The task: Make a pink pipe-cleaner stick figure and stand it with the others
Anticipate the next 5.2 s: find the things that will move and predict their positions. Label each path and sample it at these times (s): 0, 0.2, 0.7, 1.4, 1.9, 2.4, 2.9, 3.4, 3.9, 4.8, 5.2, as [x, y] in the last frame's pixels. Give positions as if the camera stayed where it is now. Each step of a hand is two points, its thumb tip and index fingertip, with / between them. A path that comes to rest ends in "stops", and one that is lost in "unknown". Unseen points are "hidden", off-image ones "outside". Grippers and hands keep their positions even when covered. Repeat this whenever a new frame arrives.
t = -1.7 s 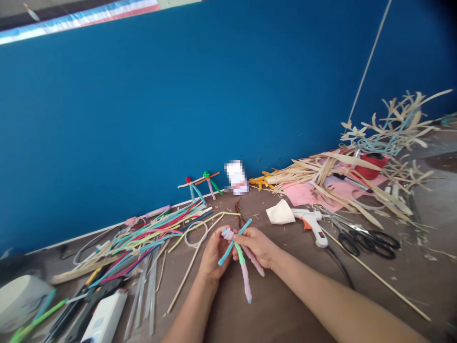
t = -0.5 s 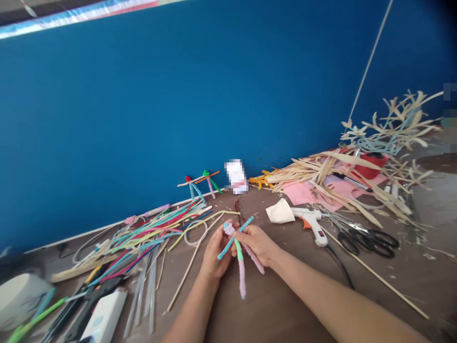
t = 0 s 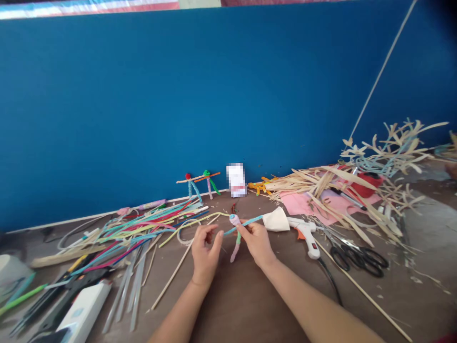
pink pipe-cleaner stick figure with blue arms: [238, 233] [233, 232] [224, 230] [229, 239] [224, 236] [219, 235] [218, 236] [216, 235] [219, 240] [220, 241] [214, 245]
left hand: [223, 235]/[219, 226] [231, 239]/[227, 225] [214, 230]/[228, 224] [226, 236]/[232, 229] [225, 231]/[229, 231] [220, 229]/[223, 227] [217, 229]/[220, 227] [215, 228]/[218, 225] [220, 230]/[221, 231] [222, 232]/[224, 233] [223, 233]/[223, 229]
right hand: [237, 224]/[233, 222] [235, 231]/[229, 224] [232, 239]/[225, 221] [237, 231]/[235, 232] [235, 229]/[236, 227] [226, 250]/[226, 256] [227, 252]/[228, 255] [222, 256]/[225, 264] [235, 230]/[236, 221] [237, 228]/[238, 231] [245, 220]/[246, 221]

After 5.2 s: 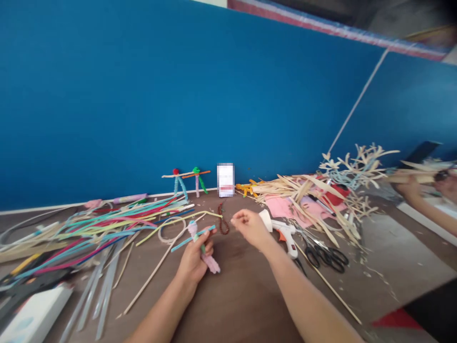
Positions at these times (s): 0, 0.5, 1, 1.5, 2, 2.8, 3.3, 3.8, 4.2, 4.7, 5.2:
pink pipe-cleaner stick figure with blue arms: [200, 244] [208, 250] [205, 248] [205, 247] [206, 247] [207, 249] [209, 250] [206, 247] [207, 246] [211, 244] [214, 235]
white hot glue gun: [286, 233] [285, 234] [301, 228] [259, 241] [258, 241] [310, 225] [286, 226] [285, 232] stops
left hand: [211, 232]/[211, 229] [218, 243]/[219, 244] [213, 238]/[214, 238] [214, 238]/[216, 238] [216, 239]/[218, 239] [216, 240]/[218, 239] [221, 241]/[222, 239] [219, 237]/[220, 237] [220, 236]/[222, 241] [219, 236]/[223, 243] [215, 233]/[216, 231]
right hand: [234, 220]/[235, 221] [286, 244]/[292, 244] [293, 240]/[296, 232] [262, 261]/[261, 249] [262, 262]/[261, 251] [304, 236]/[308, 232] [285, 234]/[287, 236] [224, 228]/[223, 238] [222, 231]/[223, 243] [227, 228]/[230, 238] [222, 232]/[226, 238]

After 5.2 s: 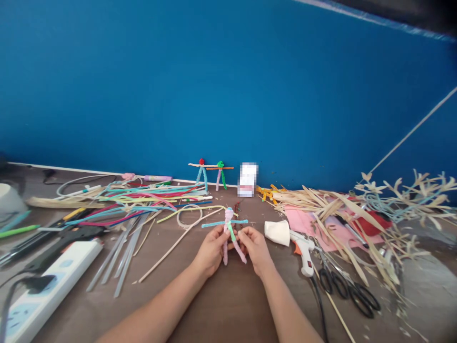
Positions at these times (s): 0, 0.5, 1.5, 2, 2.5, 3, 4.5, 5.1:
right hand: [238, 231]/[241, 239] [231, 239]/[230, 247] [229, 243]/[228, 248] [232, 240]/[231, 246] [239, 234]/[236, 235] [239, 236]/[238, 238] [237, 237]/[239, 241] [241, 233]/[239, 237]

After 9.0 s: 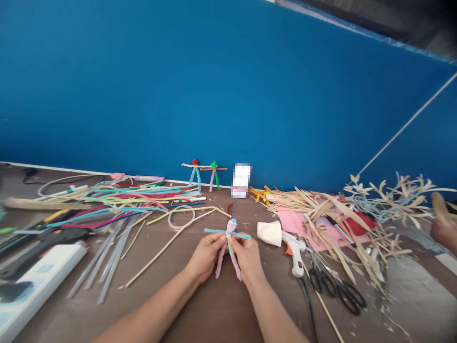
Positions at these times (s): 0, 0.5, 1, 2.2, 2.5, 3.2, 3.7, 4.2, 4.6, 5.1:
pink pipe-cleaner stick figure with blue arms: [229, 240] [229, 240] [230, 237] [224, 234] [227, 238] [235, 230] [237, 233] [224, 232] [217, 231] [210, 229]
left hand: [229, 237]/[236, 237] [231, 241]/[237, 233] [231, 240]/[235, 232] [225, 232]/[226, 227] [230, 236]/[234, 227] unknown
right hand: [228, 237]/[230, 239] [230, 236]/[228, 236] [232, 233]/[227, 235] [232, 235]/[229, 231] [228, 237]/[225, 234] [237, 229]/[229, 228] [237, 233]/[228, 241] [225, 238]/[220, 245] [214, 243]/[214, 251] [218, 245]/[216, 250]

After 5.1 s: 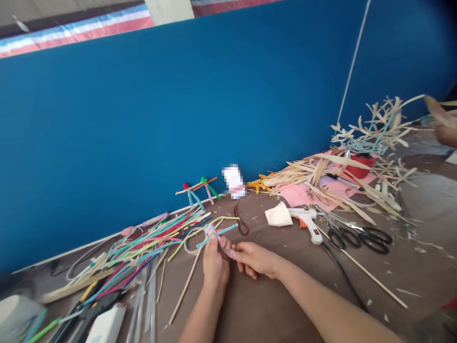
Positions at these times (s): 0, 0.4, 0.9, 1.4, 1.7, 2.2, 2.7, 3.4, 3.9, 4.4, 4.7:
pink pipe-cleaner stick figure with blue arms: [220, 240] [236, 247] [244, 243] [243, 244] [240, 240] [230, 245] [223, 242] [223, 243] [219, 243] [226, 235] [225, 232]
left hand: [216, 233]/[222, 236] [236, 238]/[240, 251] [249, 248]/[252, 254] [243, 243]/[247, 258] [240, 241]/[244, 256] [225, 235]/[233, 233] [222, 236]/[227, 235] [219, 235]/[227, 240] [212, 237]/[223, 243] [216, 235]/[231, 230] [226, 236]/[233, 233]
right hand: [233, 251]/[234, 257] [244, 232]/[243, 224] [241, 236]/[241, 240] [240, 235]/[240, 237] [240, 237]/[239, 235] [244, 229]/[243, 234] [233, 264]/[239, 273] [234, 262]/[242, 274] [236, 270]/[244, 281] [234, 263]/[241, 273] [233, 258]/[238, 264]

